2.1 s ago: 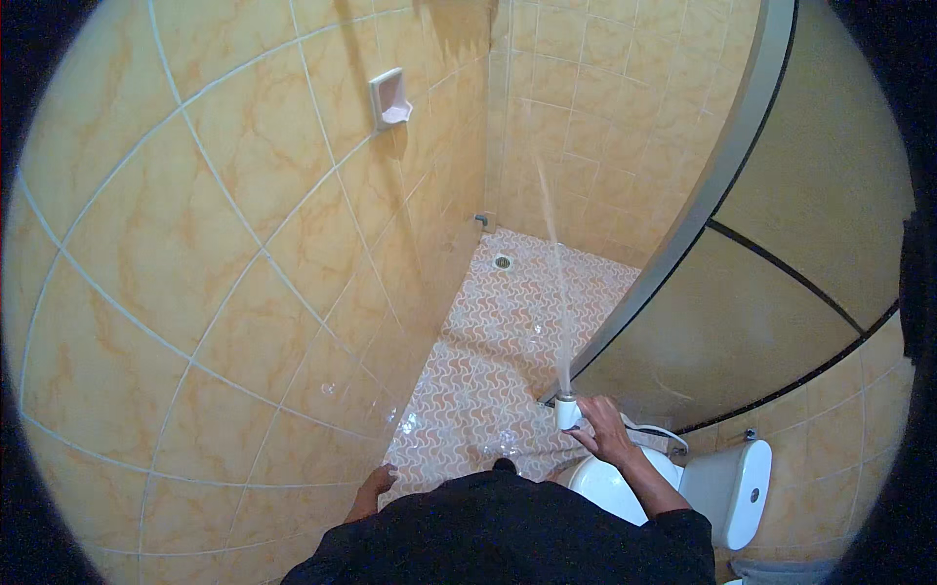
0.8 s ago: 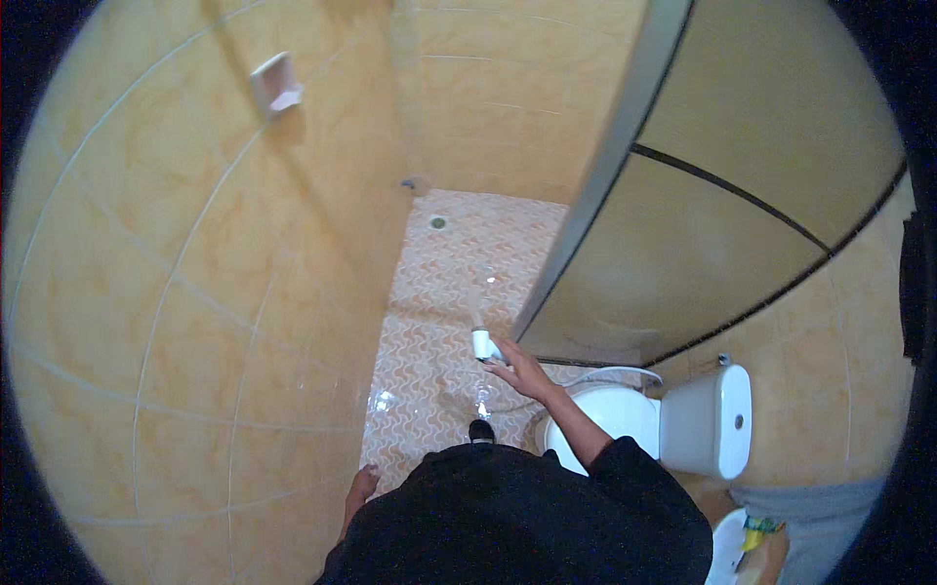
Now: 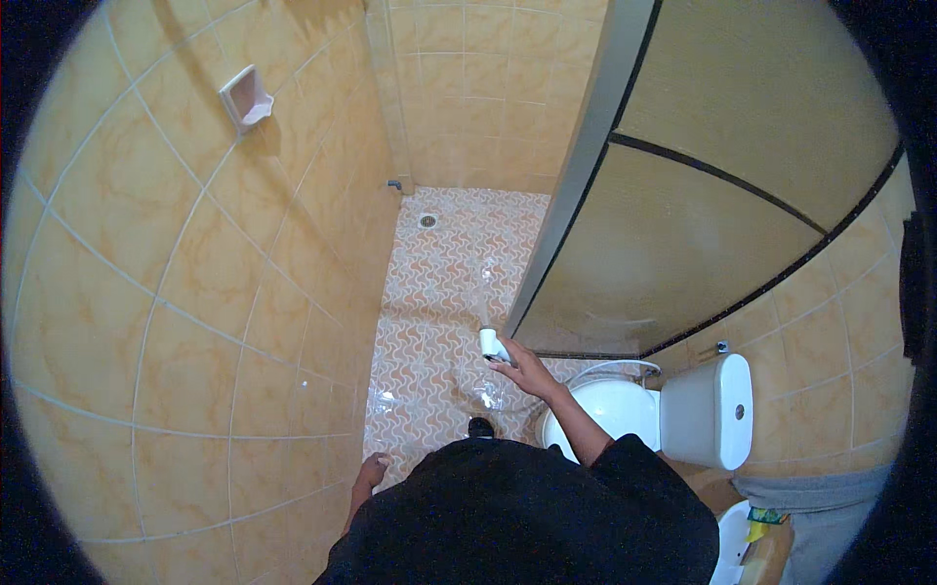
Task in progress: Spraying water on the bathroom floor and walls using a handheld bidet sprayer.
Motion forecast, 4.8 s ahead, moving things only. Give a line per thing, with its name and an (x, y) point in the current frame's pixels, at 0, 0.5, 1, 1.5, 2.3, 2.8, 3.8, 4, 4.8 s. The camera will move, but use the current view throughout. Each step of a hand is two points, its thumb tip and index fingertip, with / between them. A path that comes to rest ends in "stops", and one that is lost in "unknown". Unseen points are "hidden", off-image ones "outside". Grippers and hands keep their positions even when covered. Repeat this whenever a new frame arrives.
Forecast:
white handheld bidet sprayer: (492, 347) (490, 349) (487, 356) (482, 369) (485, 365) (487, 355) (496, 353) (498, 353) (521, 352)
left hand: (386, 466)/(383, 457) (389, 474)/(385, 467) (389, 471)/(386, 463) (393, 477)/(389, 467) (396, 485)/(390, 477) (395, 481)/(389, 473) (399, 472)/(397, 462) (389, 466)/(387, 456) (350, 415)/(354, 407)
right hand: (495, 368)/(500, 337) (497, 370)/(498, 339) (499, 374)/(496, 343) (496, 386)/(487, 359) (493, 380)/(489, 359) (494, 369)/(490, 348) (497, 365)/(497, 351) (498, 366)/(501, 352) (512, 362)/(525, 354)

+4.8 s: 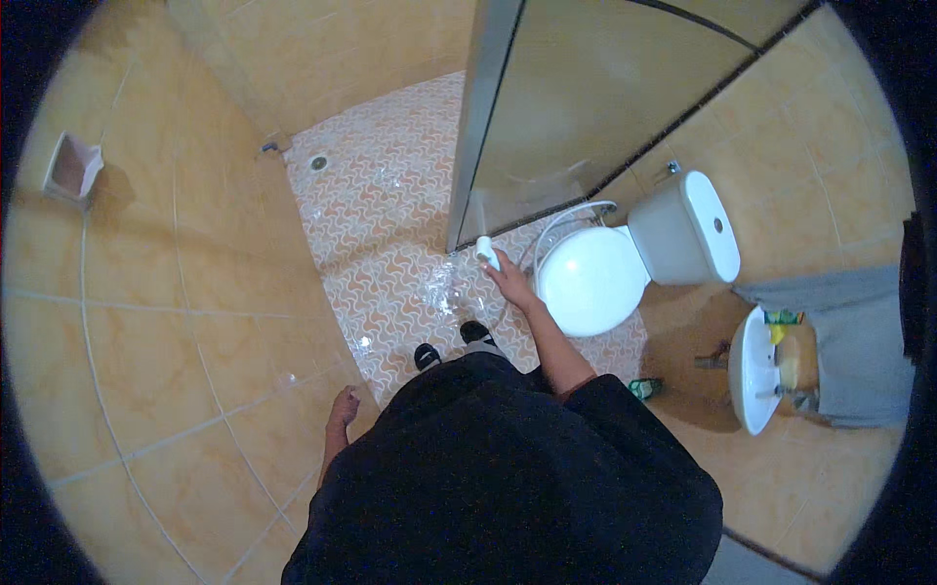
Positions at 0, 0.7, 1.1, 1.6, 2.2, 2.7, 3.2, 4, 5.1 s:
white handheld bidet sprayer: (486, 253) (555, 263) (595, 287) (586, 309) (631, 322) (613, 323) (605, 324) (620, 365) (573, 383)
left hand: (358, 401)/(356, 390) (344, 375)/(345, 364) (350, 372)/(352, 360) (370, 356)/(373, 345) (417, 333)/(421, 321) (617, 288)/(618, 289) (648, 278)/(647, 284) (502, 280)/(517, 280) (442, 240)/(453, 237)
right hand: (484, 268)/(490, 252) (548, 268)/(551, 265) (594, 287)/(586, 287) (581, 313)/(579, 309) (623, 331)/(627, 321) (605, 331)/(616, 324) (598, 328)/(600, 323) (615, 366)/(608, 360) (578, 384)/(571, 375)

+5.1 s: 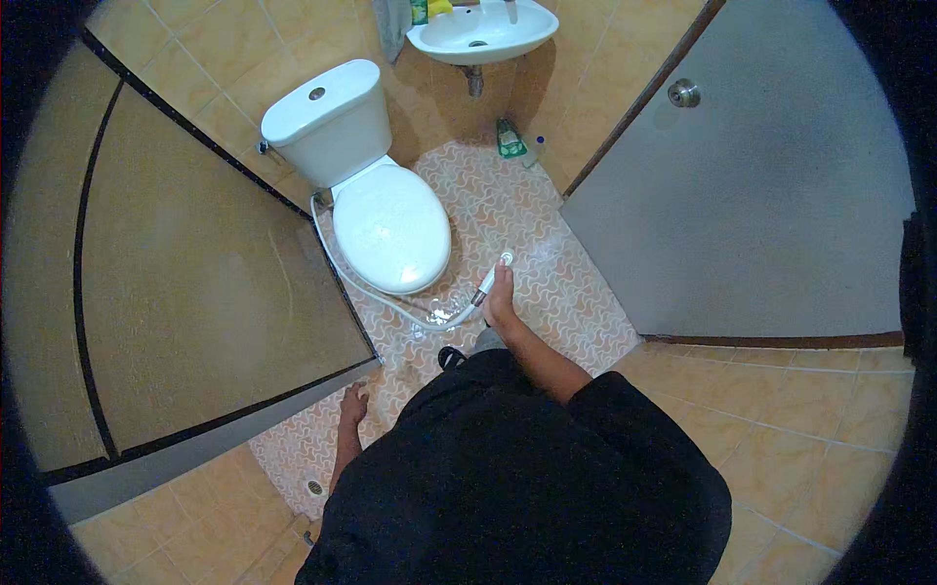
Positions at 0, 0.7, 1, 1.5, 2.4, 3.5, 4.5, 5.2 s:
white handheld bidet sprayer: (501, 266) (464, 261) (435, 264) (399, 283) (387, 302) (386, 311) (352, 244) (362, 233)
left hand: (369, 396)/(364, 384) (378, 394)/(373, 382) (384, 401)/(377, 390) (396, 425)/(388, 418) (422, 427)/(412, 422) (433, 429)/(422, 425) (424, 425)/(414, 421) (415, 425)/(405, 419)
right hand: (501, 262)/(493, 268) (468, 261)/(461, 267) (437, 268)/(433, 273) (404, 290)/(405, 292) (396, 308)/(393, 300) (392, 317)/(388, 307) (363, 256)/(356, 250) (370, 248)/(366, 240)

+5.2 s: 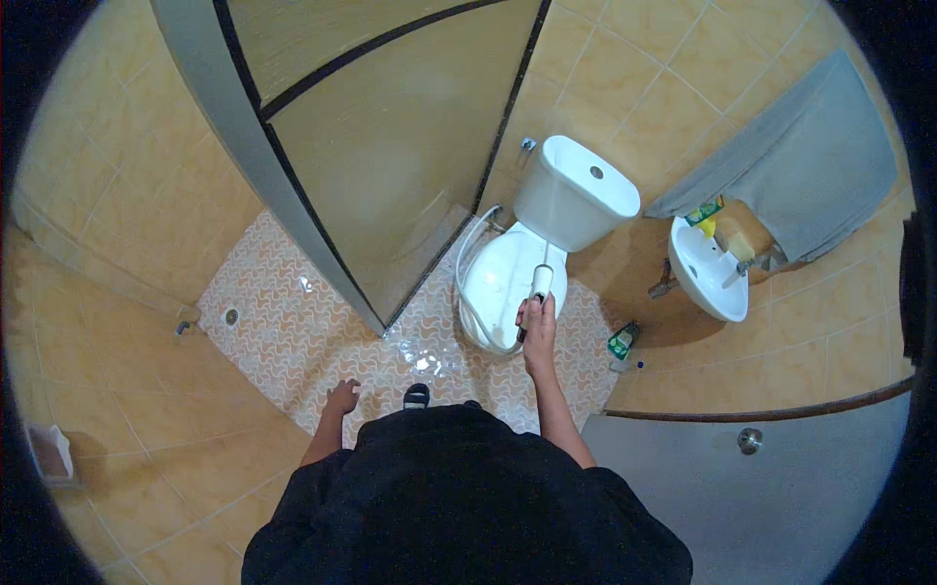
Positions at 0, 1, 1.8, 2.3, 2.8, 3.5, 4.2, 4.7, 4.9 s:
white handheld bidet sprayer: (540, 287) (534, 291) (555, 299) (549, 280) (573, 286) (514, 291) (460, 328) (475, 295) (489, 289)
right hand: (535, 301)/(533, 291) (522, 315)/(539, 283) (532, 320)/(564, 284) (530, 299)/(547, 278) (561, 299)/(565, 286) (506, 318)/(518, 281) (463, 353)/(468, 314) (474, 312)/(479, 294) (486, 306)/(490, 292)

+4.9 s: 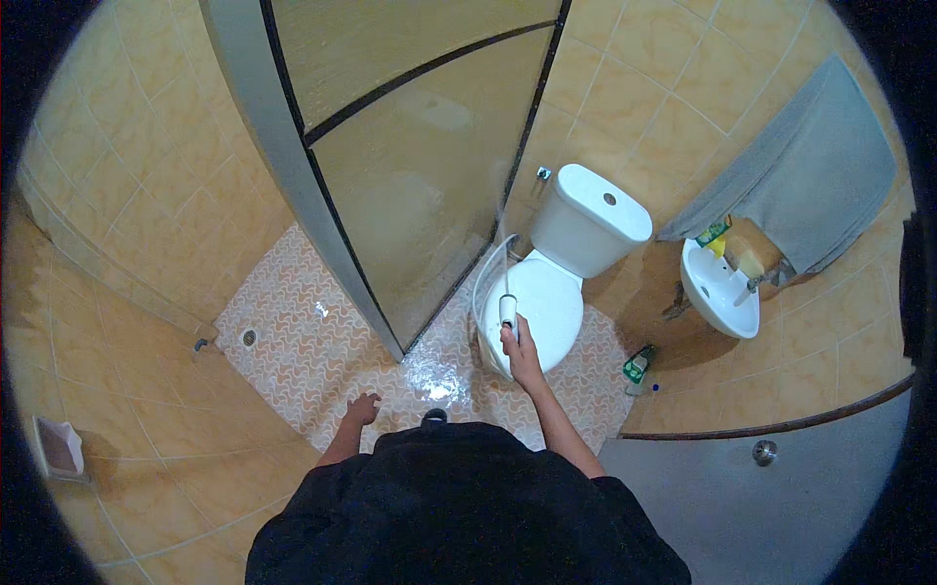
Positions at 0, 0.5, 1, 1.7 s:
white handheld bidet sprayer: (508, 314) (517, 323) (507, 337) (481, 356)
right hand: (505, 331)/(508, 317) (513, 333)/(513, 330) (503, 352)/(510, 337) (482, 373)/(486, 351)

